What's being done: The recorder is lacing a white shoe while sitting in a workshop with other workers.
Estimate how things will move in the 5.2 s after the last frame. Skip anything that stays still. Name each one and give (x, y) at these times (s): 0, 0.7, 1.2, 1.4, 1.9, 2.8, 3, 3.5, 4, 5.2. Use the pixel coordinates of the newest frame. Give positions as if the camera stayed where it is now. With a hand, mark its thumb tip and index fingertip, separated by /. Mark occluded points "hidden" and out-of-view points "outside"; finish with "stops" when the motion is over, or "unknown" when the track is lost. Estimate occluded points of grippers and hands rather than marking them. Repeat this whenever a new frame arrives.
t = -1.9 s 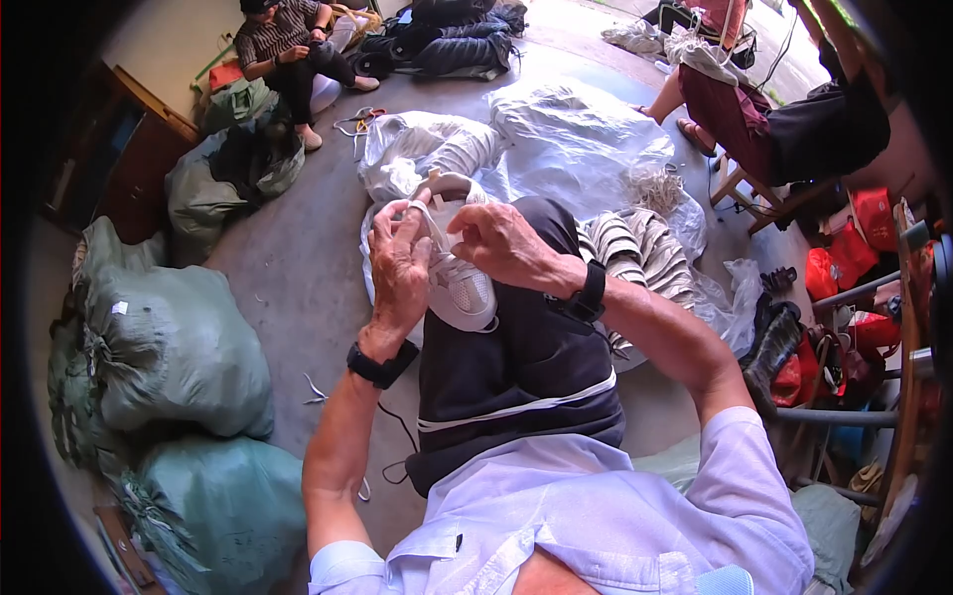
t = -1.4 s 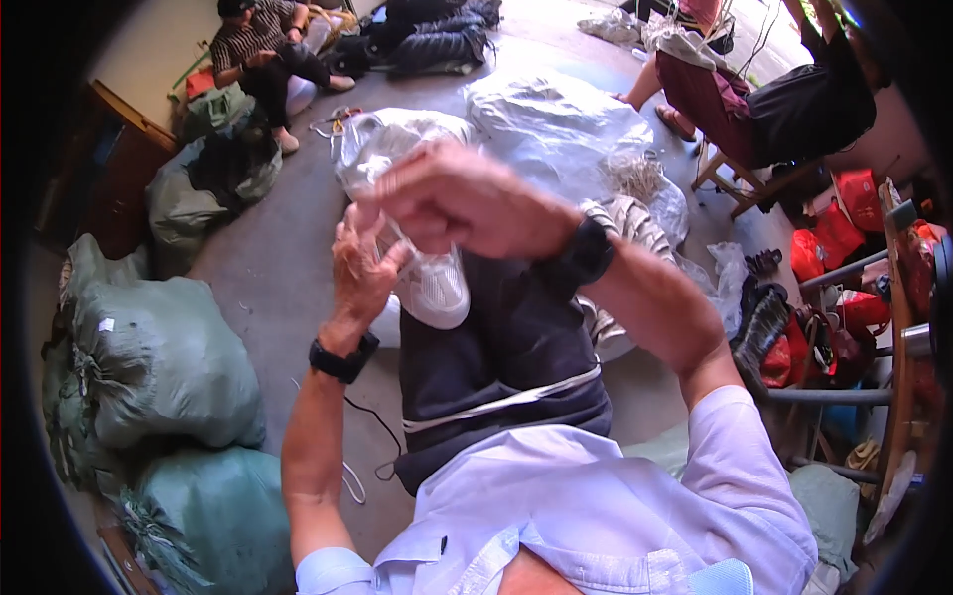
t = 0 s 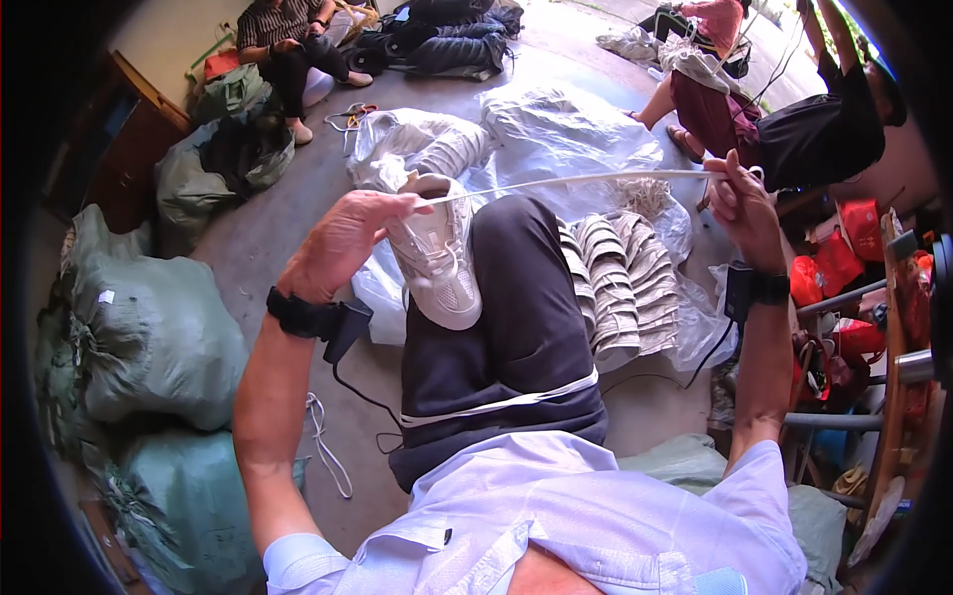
white shoelace: (514, 186) (569, 234) (572, 263) (569, 270) (566, 264) (546, 262) (534, 228) (526, 281) (506, 369) (451, 258)
left hand: (403, 194)/(421, 209) (445, 235)/(442, 231) (435, 240)/(429, 234) (441, 241)/(432, 238) (462, 245)/(434, 245) (448, 244)/(442, 266) (394, 213)/(404, 229) (427, 233)/(426, 226) (430, 264)/(425, 248) (197, 283)/(198, 274)
right hand: (737, 157)/(706, 166) (898, 272)/(895, 271) (883, 274)/(872, 259) (865, 262)/(846, 233) (858, 253)/(845, 241) (816, 257)/(801, 247) (816, 254)/(803, 244) (846, 280)/(839, 277) (650, 490)/(631, 500) (725, 212)/(713, 214)

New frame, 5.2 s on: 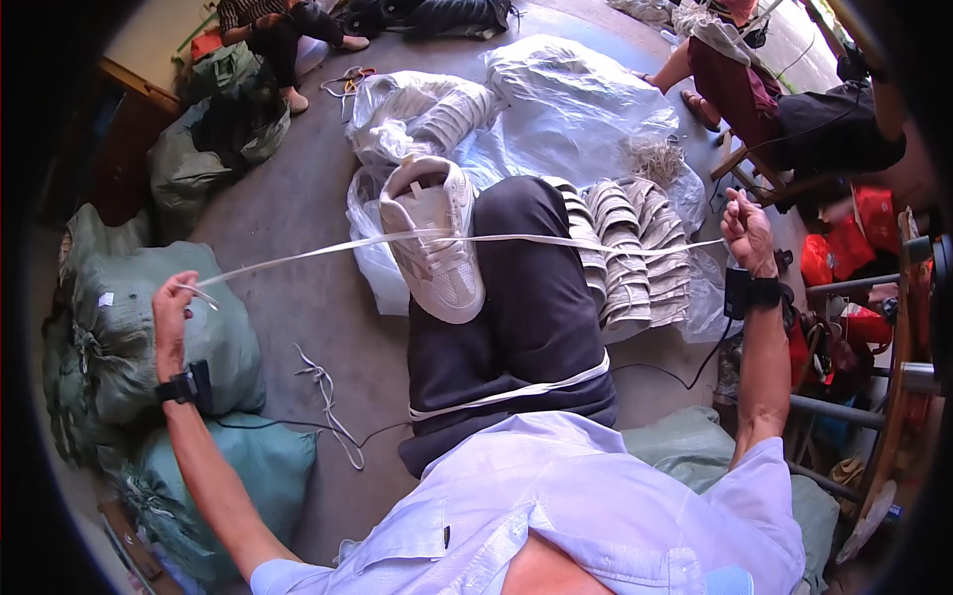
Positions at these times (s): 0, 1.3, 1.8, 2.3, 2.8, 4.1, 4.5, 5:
white sneaker: (435, 239) (423, 259) (415, 268) stops
white shoelace: (454, 239) (439, 255) (429, 282) (418, 272) (416, 292) (421, 276) stops
left hand: (191, 282)/(192, 273) (359, 228)/(366, 229) (343, 258)/(358, 251) (209, 345)/(213, 341) (182, 443)/(183, 446) (390, 285)/(394, 293) (387, 281)/(390, 291) (388, 255)/(384, 243)
right hand: (739, 189)/(727, 189) (417, 205)/(418, 205) (427, 222)/(413, 211) (654, 152)/(642, 156) (474, 249)/(474, 247) (451, 264)/(460, 263) (451, 264)/(460, 262) (453, 258)/(426, 243)

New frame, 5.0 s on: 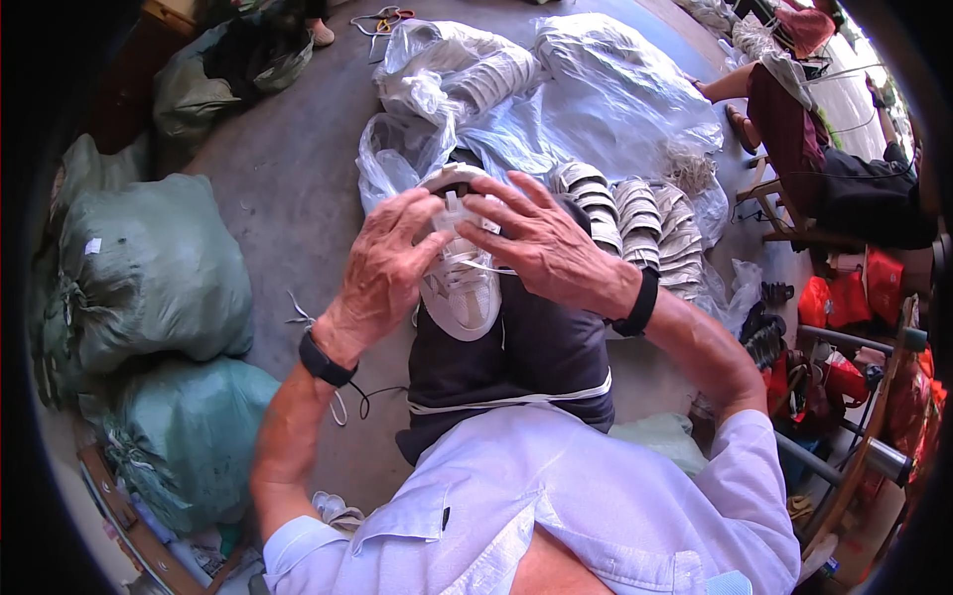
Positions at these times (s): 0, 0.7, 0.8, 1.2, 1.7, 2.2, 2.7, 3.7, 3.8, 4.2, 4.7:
white shoelace: (466, 265) (465, 272) (465, 268) (461, 269) (449, 273) (445, 274) (441, 276) (445, 275) (444, 274) (444, 273) (471, 277)
left hand: (431, 240)/(430, 227) (452, 248)/(444, 247) (454, 254)/(444, 254) (454, 223)/(444, 224) (429, 207)/(436, 215) (430, 208)/(441, 212) (425, 206)/(434, 204) (410, 204)/(425, 214) (409, 206)/(424, 215) (415, 206)/(430, 216) (443, 244)/(446, 233)
right hand: (499, 255)/(476, 234) (471, 245)/(477, 247) (475, 251)/(479, 247) (497, 248)/(499, 245) (474, 255)/(479, 253) (483, 257)/(481, 252) (454, 252)/(449, 237) (473, 258)/(461, 250) (471, 265)/(458, 260) (443, 240)/(445, 233) (445, 222)/(455, 219)

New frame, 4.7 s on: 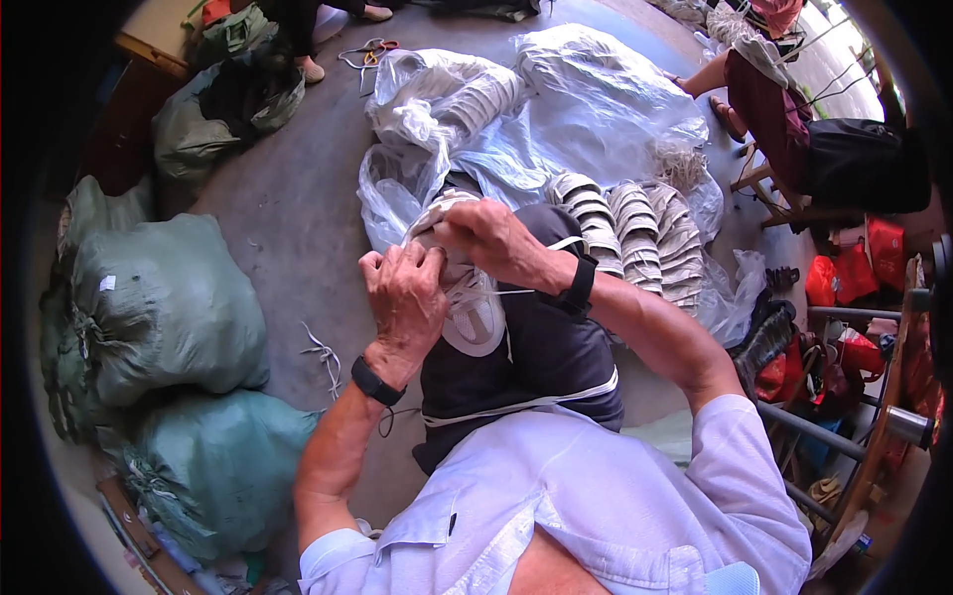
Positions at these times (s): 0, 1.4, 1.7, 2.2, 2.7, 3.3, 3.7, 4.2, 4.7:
white shoelace: (469, 292) (461, 298) (469, 288) (491, 269) (465, 282) (476, 278) (483, 273) stops
left hand: (440, 263)/(442, 253) (449, 273)/(445, 272) (437, 268)/(435, 268) (437, 264)/(434, 247) (415, 312)/(406, 308) (394, 289)/(424, 302) (419, 277)/(416, 272) (418, 271)/(408, 265) (421, 268)/(413, 266)
right hand: (439, 242)/(449, 239) (474, 275)/(467, 259) (481, 258)/(483, 251) (703, 173)/(706, 176) (521, 249)/(523, 234) (548, 227)/(549, 227) (558, 250)/(560, 231) (521, 280)/(533, 280) (528, 285)/(533, 280)

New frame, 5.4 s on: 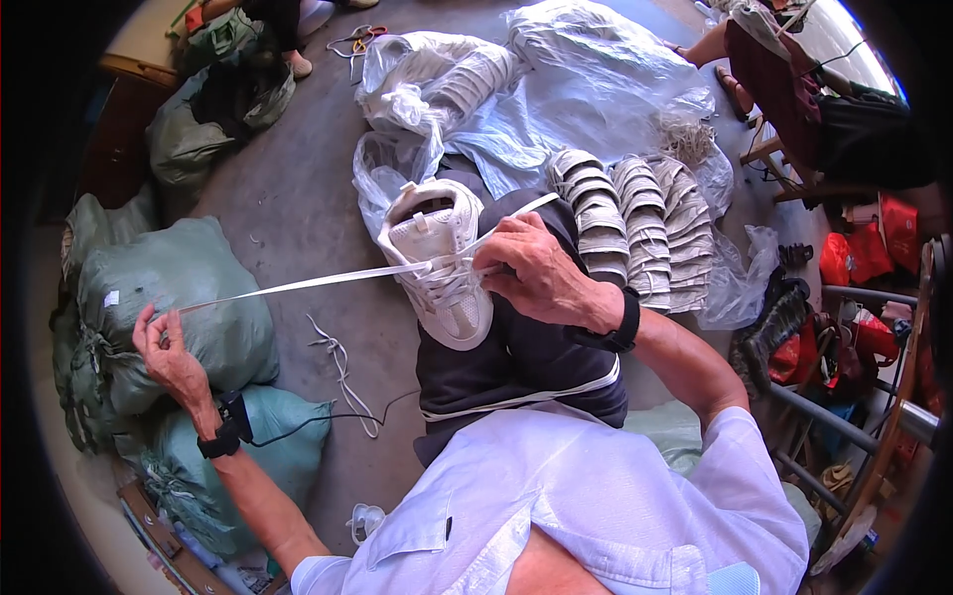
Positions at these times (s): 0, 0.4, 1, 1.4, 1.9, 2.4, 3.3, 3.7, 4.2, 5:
white shoelace: (417, 268) (412, 274) (460, 269) (465, 266) (467, 273) (459, 271) (452, 274) (451, 268) (457, 260) (479, 257)
left hand: (169, 311)/(172, 317) (173, 347)/(172, 352) (425, 268)/(416, 263) (431, 273)/(424, 269) (431, 276)/(427, 270) (428, 276)/(426, 268) (424, 271)/(421, 289) (417, 273)/(410, 276) (380, 279)/(374, 272) (318, 271)/(327, 266)
right hand: (494, 285)/(483, 272) (482, 271)/(463, 240) (549, 277)/(531, 265) (558, 265)/(536, 246) (518, 324)/(522, 314) (491, 280)/(502, 284) (499, 310)/(499, 306) (493, 266)/(497, 264) (576, 214)/(582, 215) (788, 196)/(784, 205)

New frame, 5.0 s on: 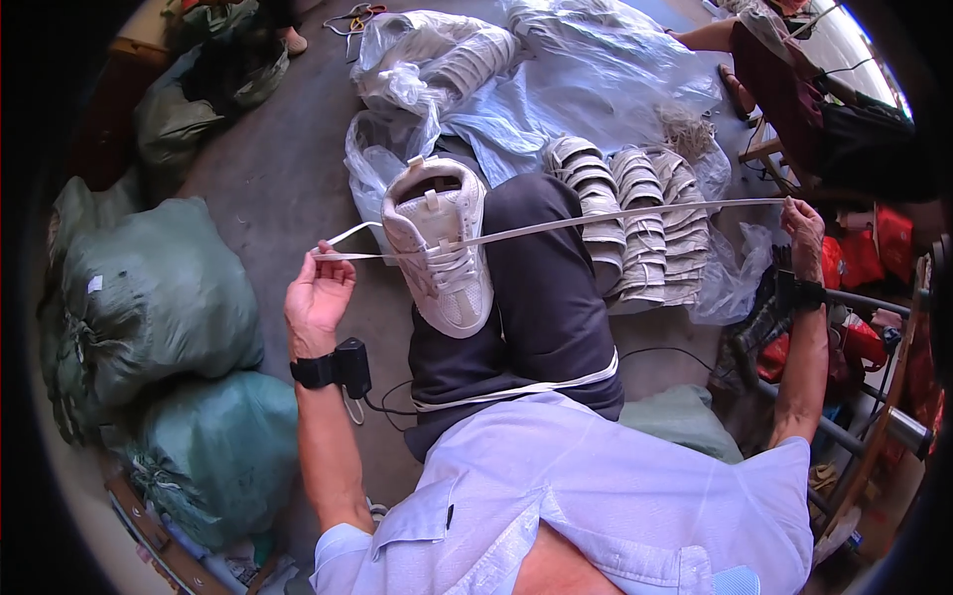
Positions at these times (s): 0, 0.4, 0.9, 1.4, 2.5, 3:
white shoelace: (476, 241) (470, 243) (421, 256) (438, 257) (448, 255) (444, 247)
left hand: (306, 253)/(316, 248) (211, 318)/(215, 314) (213, 346)/(220, 338) (410, 270)/(399, 255) (429, 259)/(419, 255) (379, 263)/(390, 257)
right hand: (788, 197)/(783, 205) (799, 179)/(791, 175) (492, 254)/(494, 242) (472, 267)/(469, 258) (479, 248)/(482, 240) (492, 229)/(494, 223)

